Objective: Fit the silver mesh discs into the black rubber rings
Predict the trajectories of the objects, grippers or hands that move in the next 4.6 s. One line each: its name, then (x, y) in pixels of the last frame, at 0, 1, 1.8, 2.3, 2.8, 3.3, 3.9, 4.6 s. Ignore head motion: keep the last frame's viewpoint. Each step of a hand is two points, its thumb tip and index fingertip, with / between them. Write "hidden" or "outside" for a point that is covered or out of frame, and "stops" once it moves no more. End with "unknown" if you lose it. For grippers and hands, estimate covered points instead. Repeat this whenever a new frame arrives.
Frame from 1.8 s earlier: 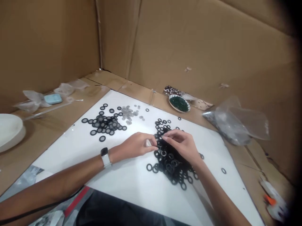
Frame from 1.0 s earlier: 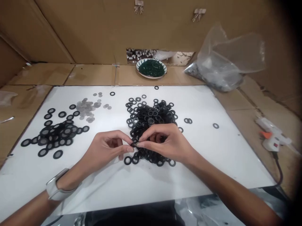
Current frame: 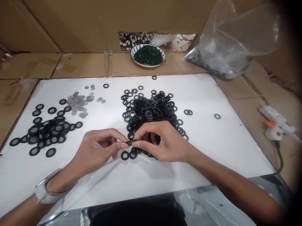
black rubber ring: (131, 143) (129, 139) (127, 139) (128, 139) (129, 140) (131, 142) (132, 149) (129, 142)
left hand: (129, 142)/(126, 144) (124, 142)/(123, 141) (120, 140)/(121, 141) (120, 142)/(121, 144) (121, 143)/(121, 144) (122, 146)/(125, 145) (122, 153)/(126, 150) (121, 146)/(124, 145)
right hand: (131, 148)/(135, 145) (130, 144)/(129, 140) (123, 144)/(131, 142) (122, 148)/(132, 144) (127, 148)/(133, 144) (132, 145)/(134, 144) (131, 153)/(134, 151) (125, 148)/(130, 145)

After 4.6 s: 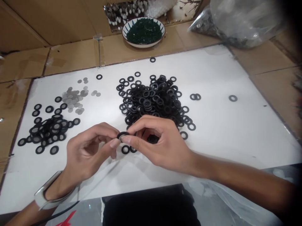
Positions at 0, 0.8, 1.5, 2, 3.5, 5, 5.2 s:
black rubber ring: (123, 136) (123, 139) (124, 141) (125, 142) (128, 140) hidden hidden
silver mesh disc: (123, 137) (123, 140) (124, 142) (125, 143) (128, 140) hidden hidden
left hand: (117, 141)/(118, 140) (117, 141)/(118, 144) (115, 141)/(118, 144) (117, 142)/(120, 145) (122, 140)/(123, 147) unknown
right hand: (117, 144)/(125, 139) (120, 146)/(128, 141) (123, 147)/(127, 142) (126, 149)/(128, 146) (127, 152)/(131, 142) (129, 147)/(125, 148) (128, 149)/(126, 148)

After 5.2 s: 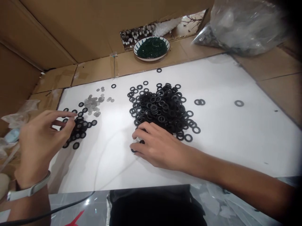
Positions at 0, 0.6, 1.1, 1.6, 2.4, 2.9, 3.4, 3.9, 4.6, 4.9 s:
black rubber ring: (134, 149) (134, 149) (134, 149) (133, 148) (138, 125) (137, 126) (139, 123) (136, 129) stops
silver mesh disc: hidden hidden hidden hidden hidden (90, 107) (127, 122) (135, 130) stops
right hand: (136, 148)/(134, 148) (136, 147)/(137, 147) (138, 146)/(136, 147) (134, 149)/(133, 145) (142, 127)/(137, 125) (142, 128)/(136, 126) (141, 126)/(139, 121) (137, 133)/(136, 128) (136, 130)/(134, 128) (135, 130)/(136, 128)

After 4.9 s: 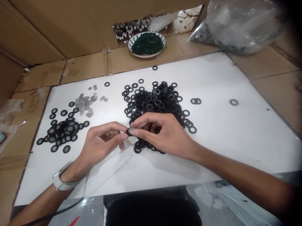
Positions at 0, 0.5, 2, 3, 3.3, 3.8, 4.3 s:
black rubber ring: (131, 131) (132, 135) (131, 132) (132, 141) (132, 138) stops
silver mesh disc: (132, 131) (132, 136) (131, 133) (132, 142) (132, 140) stops
left hand: (128, 134)/(128, 133) (128, 136)/(129, 138) (125, 136)/(126, 134) (127, 140)/(126, 142) (128, 138)/(127, 139) (129, 137)/(127, 142) (127, 137)/(125, 142)
right hand: (130, 132)/(131, 130) (133, 137)/(134, 137) (126, 132)/(130, 131) (133, 142)/(135, 142) (135, 139)/(135, 137) (138, 136)/(136, 136) (136, 135)/(135, 134)

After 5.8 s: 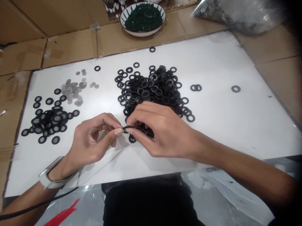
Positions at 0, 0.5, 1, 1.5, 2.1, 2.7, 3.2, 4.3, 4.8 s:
black rubber ring: (127, 129) (128, 133) (121, 133) (124, 123) stops
silver mesh disc: (127, 130) (128, 134) (121, 135) (124, 124) (125, 126) hidden hidden hidden (124, 125)
left hand: (122, 129)/(120, 132) (122, 136)/(124, 135) (118, 134)/(119, 135) (118, 129)/(121, 124) (119, 127)/(118, 127) (120, 126)/(119, 126) (121, 125)/(120, 126) (123, 125)/(121, 126) unknown
right hand: (129, 129)/(130, 131) (129, 135)/(130, 136) (114, 144)/(122, 136) (121, 131)/(125, 126) (125, 126)/(127, 125) (128, 124)/(128, 123) (129, 124)/(128, 125) (130, 126)/(129, 128) (124, 133)/(129, 126)

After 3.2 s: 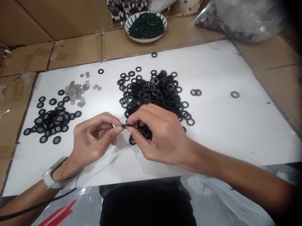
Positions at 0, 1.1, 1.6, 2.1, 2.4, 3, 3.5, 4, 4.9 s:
black rubber ring: (126, 126) (127, 125) (125, 126) (127, 126) (128, 126) (129, 126) (129, 126) (130, 126) (90, 112)
silver mesh disc: hidden hidden (125, 127) (127, 127) (128, 127) (129, 127) (129, 127) (130, 128) (90, 112)
right hand: (131, 127)/(129, 127) (131, 128)/(130, 129) (125, 134)/(130, 128) (126, 135)/(132, 127) (129, 131)/(133, 129) (129, 131)/(133, 129) (128, 132)/(133, 130) (128, 132)/(133, 130) (130, 126)/(129, 120)

